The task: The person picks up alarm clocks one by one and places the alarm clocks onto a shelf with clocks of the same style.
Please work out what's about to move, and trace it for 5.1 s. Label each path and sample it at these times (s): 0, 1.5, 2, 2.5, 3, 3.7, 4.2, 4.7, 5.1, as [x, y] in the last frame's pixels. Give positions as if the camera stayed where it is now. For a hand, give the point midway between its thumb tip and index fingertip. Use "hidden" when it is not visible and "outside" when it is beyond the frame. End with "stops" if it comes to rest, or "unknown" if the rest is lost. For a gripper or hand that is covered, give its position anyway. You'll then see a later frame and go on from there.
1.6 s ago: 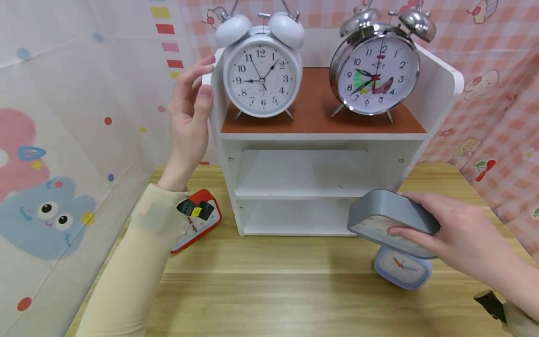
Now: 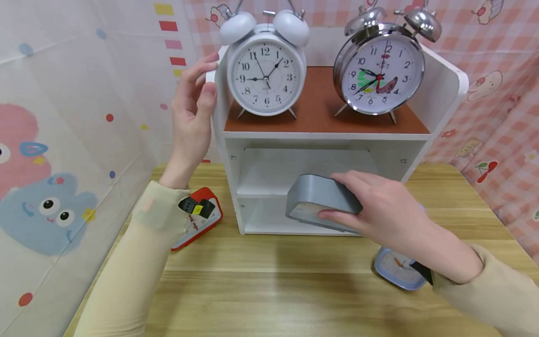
grey-blue rectangular alarm clock: [326, 203] [283, 173] [276, 170] [276, 169] [280, 166] [278, 164] [275, 163] stops
right hand: [321, 198] [275, 169] [270, 169] [264, 163] [267, 159] [262, 156] [259, 156] stops

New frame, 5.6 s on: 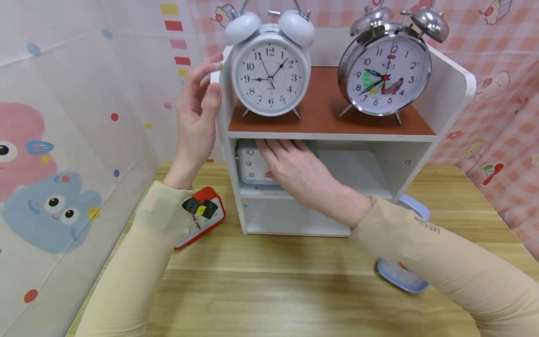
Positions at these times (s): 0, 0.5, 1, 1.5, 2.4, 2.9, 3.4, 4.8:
left hand: [223, 81] [223, 81] [223, 80] [224, 80] [207, 98] [198, 131] [186, 154] [183, 204]
right hand: [261, 155] [260, 157] [258, 170] [266, 182] [302, 189] [366, 152] [433, 103] [434, 100]

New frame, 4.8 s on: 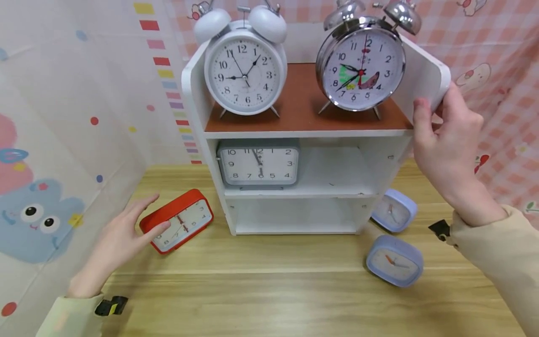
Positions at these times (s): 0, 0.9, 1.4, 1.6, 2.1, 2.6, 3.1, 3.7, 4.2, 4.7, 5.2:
red rectangular alarm clock: [177, 221] [177, 221] [180, 220] [180, 221] [181, 221] [180, 224] [177, 229] [190, 236] [211, 239] [232, 240] [261, 237]
left hand: [168, 208] [174, 211] [178, 210] [179, 208] [179, 209] [178, 213] [174, 220] [188, 228] [207, 231] [228, 232] [256, 230]

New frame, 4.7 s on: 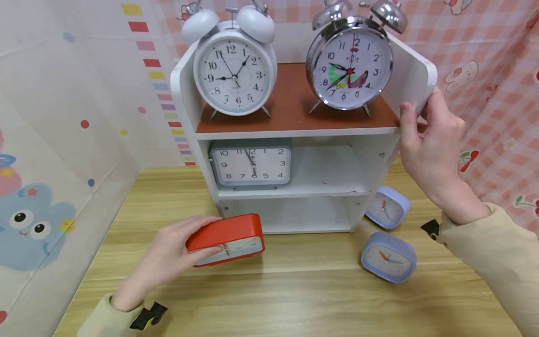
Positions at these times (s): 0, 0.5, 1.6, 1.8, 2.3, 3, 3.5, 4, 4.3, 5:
red rectangular alarm clock: [225, 241] [253, 237] [308, 212] [320, 206] [334, 193] [340, 180] [342, 172] [340, 168] stops
left hand: [222, 233] [250, 230] [297, 206] [308, 199] [323, 186] [332, 169] [335, 162] [336, 160] [335, 157] [343, 156]

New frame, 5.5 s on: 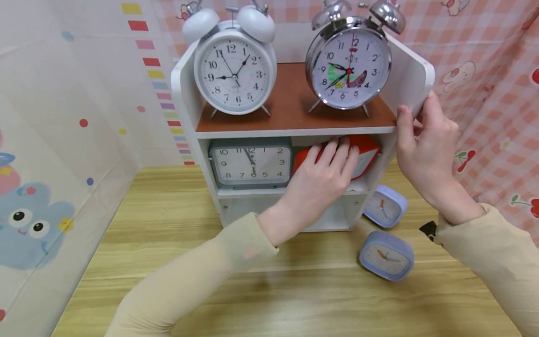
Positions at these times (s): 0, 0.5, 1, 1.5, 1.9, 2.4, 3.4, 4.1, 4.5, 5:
left hand: [345, 155] [346, 154] [340, 150] [340, 149] [340, 148] [338, 147] [346, 174] [251, 160] [183, 139] [203, 156]
right hand: [398, 102] [398, 102] [398, 101] [398, 101] [397, 101] [397, 101] [394, 102] [402, 143] [395, 172] [388, 202]

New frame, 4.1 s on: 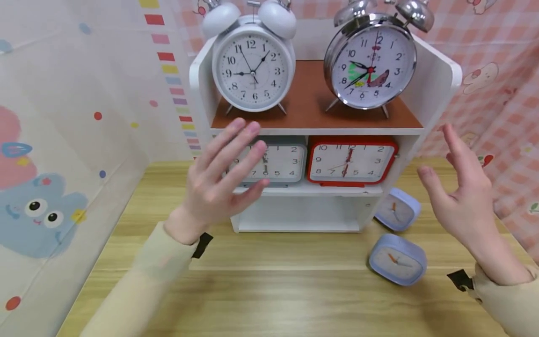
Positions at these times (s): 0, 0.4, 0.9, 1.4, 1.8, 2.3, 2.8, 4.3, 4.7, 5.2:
small light blue alarm clock: [398, 259] [398, 259] [398, 259] [398, 259] [398, 259] [396, 258] [389, 257] [342, 237] [315, 230] [299, 227]
left hand: [267, 159] [198, 135] [216, 152] [224, 161] stops
right hand: [422, 145] [412, 175] [402, 206] [391, 225] [389, 230] [385, 242] [381, 245] [338, 229] [312, 223] [294, 220]

